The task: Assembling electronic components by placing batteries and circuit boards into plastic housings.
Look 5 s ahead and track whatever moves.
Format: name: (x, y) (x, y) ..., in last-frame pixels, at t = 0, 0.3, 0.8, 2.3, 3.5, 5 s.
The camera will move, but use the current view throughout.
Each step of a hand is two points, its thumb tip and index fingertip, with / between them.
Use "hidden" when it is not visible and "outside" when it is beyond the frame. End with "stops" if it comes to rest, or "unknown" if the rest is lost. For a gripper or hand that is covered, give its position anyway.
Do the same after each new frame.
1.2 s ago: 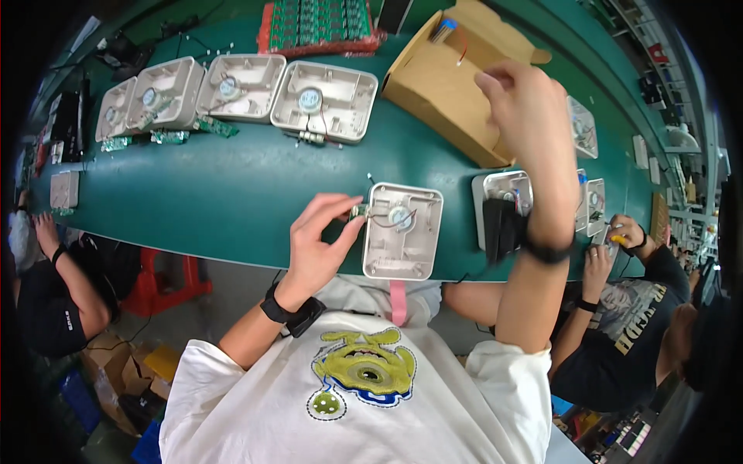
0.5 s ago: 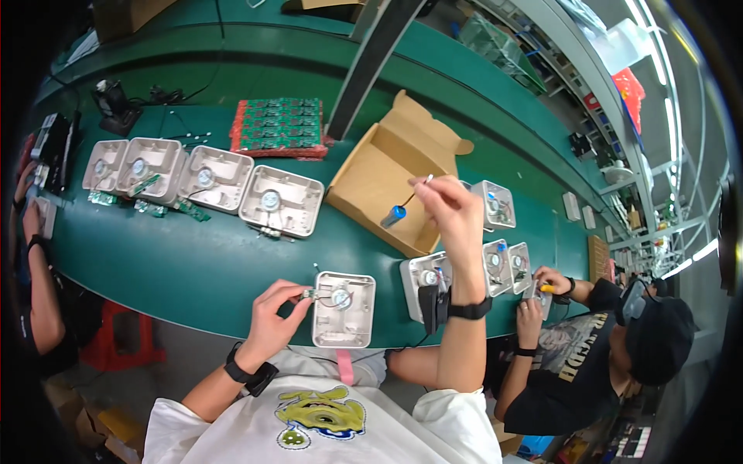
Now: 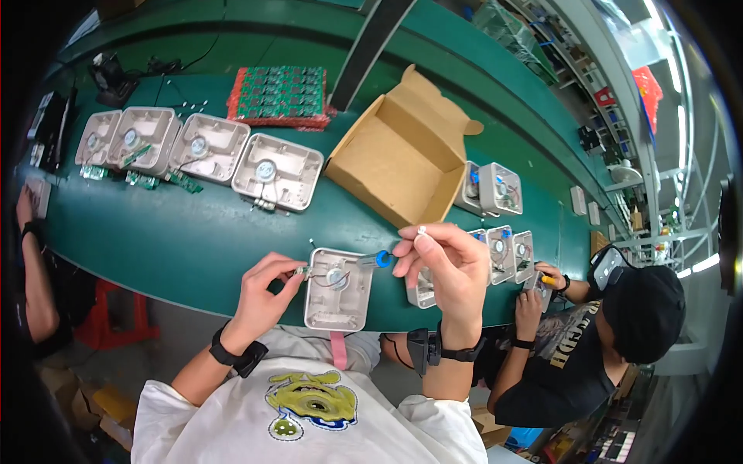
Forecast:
blue battery with wire lead: (376, 260) (361, 259) (349, 270) (341, 266) (328, 256) hidden
small green circuit board: (303, 271) (306, 269) (306, 270) (299, 271) (321, 311) hidden
left hand: (298, 277)/(303, 265) (301, 276)/(306, 264) (304, 276)/(309, 264) (294, 278)/(303, 266) (306, 290)/(298, 292) (261, 283)/(268, 282)
right hand: (420, 236)/(405, 229) (401, 251)/(387, 246) (361, 274)/(354, 272) (307, 283)/(315, 279) (325, 329)/(350, 316) (419, 215)/(441, 216)

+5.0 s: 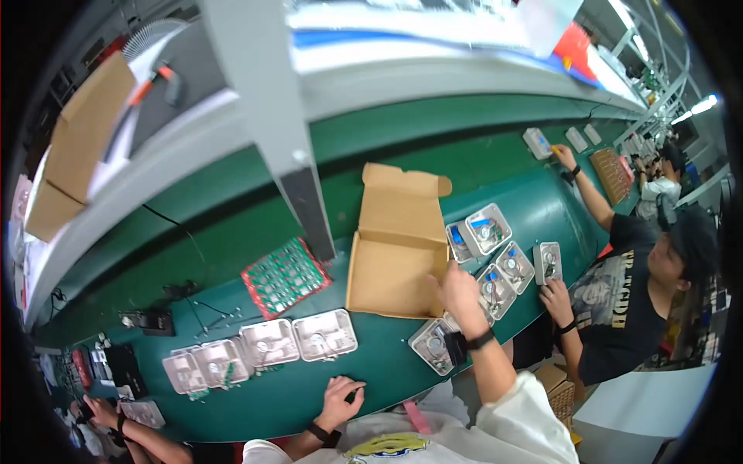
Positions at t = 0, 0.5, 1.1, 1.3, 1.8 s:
brown cardboard box with lid: (398, 258) (419, 328) (392, 431) (397, 463) outside
left hand: (359, 388)/(363, 386) (321, 380)/(334, 366) (326, 393)/(340, 375) (340, 411)/(355, 398) (333, 427)/(355, 422)
right hand: (437, 282)/(454, 271) (491, 330)/(497, 321) (421, 458)/(433, 445) outside/(446, 440) outside

